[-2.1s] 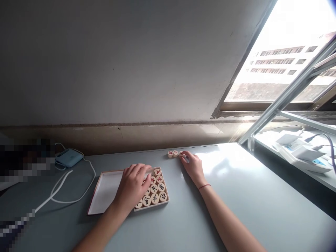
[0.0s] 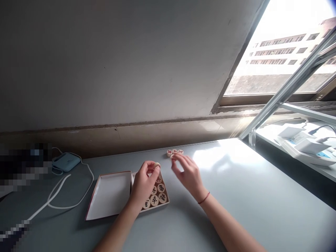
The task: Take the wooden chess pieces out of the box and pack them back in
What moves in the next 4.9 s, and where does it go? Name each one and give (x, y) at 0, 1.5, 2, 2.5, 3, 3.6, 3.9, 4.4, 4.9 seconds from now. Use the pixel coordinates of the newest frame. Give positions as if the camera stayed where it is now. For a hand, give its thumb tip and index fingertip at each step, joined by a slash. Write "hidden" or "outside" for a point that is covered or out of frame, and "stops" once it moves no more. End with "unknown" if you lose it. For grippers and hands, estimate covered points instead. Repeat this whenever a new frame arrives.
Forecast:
round wooden chess piece, red character: (173, 157) (187, 155) (187, 155) hidden hidden hidden hidden hidden hidden
round wooden chess piece, red character: (158, 165) (193, 152) (188, 152) stops
round wooden chess piece, red character: hidden hidden hidden hidden hidden hidden hidden (137, 180) (168, 164)
left hand: (158, 166)/(156, 165) (158, 173)/(162, 166) (158, 174)/(162, 168) (154, 172)/(157, 168) (138, 175)/(142, 172) (137, 176)/(140, 173) (134, 181)/(137, 182) (138, 182)/(137, 182) (136, 178)/(138, 178)
right hand: (176, 163)/(171, 159) (194, 153)/(194, 153) (190, 156)/(188, 154) (188, 156)/(187, 153) (184, 155)/(187, 153) (188, 155)/(188, 153) (169, 167)/(167, 163) (160, 180)/(156, 177) (170, 168)/(168, 167)

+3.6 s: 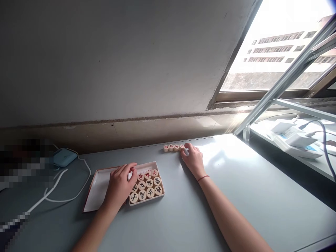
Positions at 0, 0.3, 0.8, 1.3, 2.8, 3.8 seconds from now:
round wooden chess piece, red character: hidden hidden (133, 174) (164, 158) (167, 154) (167, 154)
left hand: (133, 170)/(137, 168) (131, 175)/(134, 176) (134, 176)/(134, 176) (132, 172)/(134, 172) (136, 174)/(138, 174) (139, 177)/(140, 178)
right hand: (184, 150)/(183, 148) (165, 161)/(162, 158) (155, 173)/(152, 170) (165, 162)/(164, 161) (170, 156)/(169, 156) (157, 168)/(154, 165)

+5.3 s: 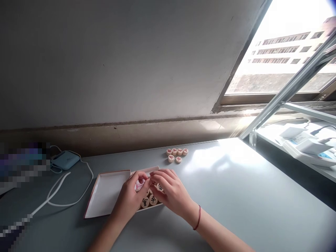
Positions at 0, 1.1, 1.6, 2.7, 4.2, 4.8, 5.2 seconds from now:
round wooden chess piece, red character: (149, 176) (177, 156) stops
round wooden chess piece, red character: (151, 180) (151, 180) (151, 180) (157, 179) (181, 158) (181, 160) hidden
round wooden chess piece, red character: hidden hidden hidden (150, 179) (151, 177) (185, 157) (182, 156)
left hand: (149, 179)/(147, 183) (145, 177)/(148, 177) (146, 178)/(149, 179) (150, 179)/(148, 180) (153, 181)/(151, 174) (154, 185)/(154, 172) (151, 184)/(154, 175)
right hand: (152, 186)/(149, 181) (178, 160)/(178, 160) (175, 161)/(177, 155) (159, 180)/(156, 175) (180, 160)/(178, 159) (183, 157)/(183, 157) (183, 159)/(182, 157)

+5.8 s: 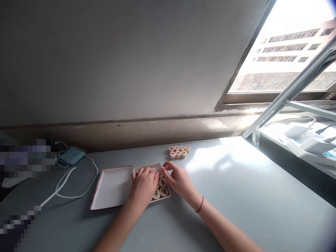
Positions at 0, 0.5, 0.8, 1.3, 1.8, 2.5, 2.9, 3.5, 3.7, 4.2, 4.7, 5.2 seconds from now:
round wooden chess piece, red character: (160, 171) (159, 168) (173, 159) (189, 157) (189, 156) (190, 155) hidden hidden hidden hidden hidden hidden
round wooden chess piece, red character: hidden hidden (153, 167) (150, 168) (155, 172) (160, 173) (190, 155) stops
round wooden chess piece, black character: hidden hidden hidden hidden hidden hidden hidden hidden (141, 188) (143, 178) (168, 165) (174, 161)
left hand: (157, 173)/(157, 178) (157, 169)/(158, 170) (152, 170)/(152, 169) (152, 172)/(151, 164) (158, 177)/(155, 168) (157, 179)/(160, 165) (155, 178)/(157, 165) (144, 174)/(148, 173) (139, 179)/(139, 186) (144, 180)/(144, 181) (142, 179)/(145, 181) (137, 183)/(139, 189)
right hand: (163, 168)/(163, 171) (163, 175)/(160, 168) (175, 163)/(173, 156) (191, 157)/(193, 158) (190, 156)/(191, 157) (163, 176)/(161, 173) (193, 155)/(192, 155) (186, 154)/(185, 151) (164, 169)/(162, 171) (160, 178)/(156, 171) (171, 171)/(167, 167) (177, 166)/(175, 163)

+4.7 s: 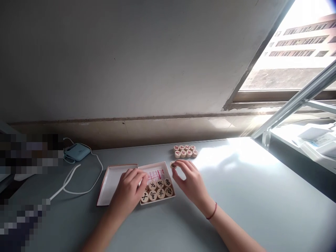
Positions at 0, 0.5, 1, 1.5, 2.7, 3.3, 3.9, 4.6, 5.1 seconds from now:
round wooden chess piece, black character: hidden (145, 187) (144, 187) (161, 179) (179, 159) stops
round wooden chess piece, black character: (152, 185) (152, 185) (152, 185) hidden hidden (158, 180) (186, 161) stops
round wooden chess piece, black character: hidden hidden hidden hidden hidden hidden hidden (159, 181) (160, 171)
left hand: (147, 178)/(149, 180) (141, 182)/(143, 187) (143, 185)/(143, 189) (149, 179)/(148, 180) (150, 184)/(151, 186) (157, 181)/(157, 179) (148, 182)/(150, 186) (156, 183)/(156, 182) (153, 172)/(155, 174)
right hand: (176, 170)/(172, 167) (181, 166)/(179, 163) (180, 167)/(176, 162) (167, 182)/(162, 176) (171, 173)/(168, 168) (164, 184)/(159, 178) (187, 164)/(185, 164) (167, 185)/(162, 182) (181, 168)/(177, 169)

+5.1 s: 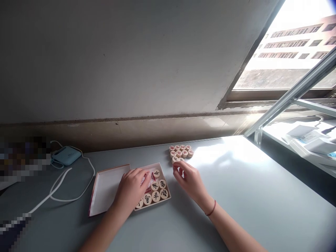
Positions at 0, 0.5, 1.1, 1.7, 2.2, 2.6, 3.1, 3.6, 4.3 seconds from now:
round wooden chess piece, black character: (156, 174) (160, 170) (183, 160) stops
round wooden chess piece, black character: (154, 185) (154, 185) (154, 185) (154, 185) (161, 177) (189, 159) hidden hidden hidden
round wooden chess piece, black character: hidden hidden hidden hidden hidden (150, 169) (160, 176) (189, 160) (189, 159)
left hand: (148, 175)/(151, 176) (159, 171)/(158, 174) (151, 175)/(152, 177) (153, 180)/(154, 185) (159, 177)/(160, 179) (151, 170)/(148, 166) (160, 181)/(158, 173) (162, 183)/(164, 174) (156, 180)/(159, 180)
right hand: (177, 170)/(173, 171) (172, 175)/(167, 171) (185, 162)/(184, 163) (182, 164)/(181, 157) (163, 185)/(162, 177) (190, 160)/(187, 161) (177, 169)/(177, 169) (191, 162)/(189, 160) (187, 166)/(184, 163)

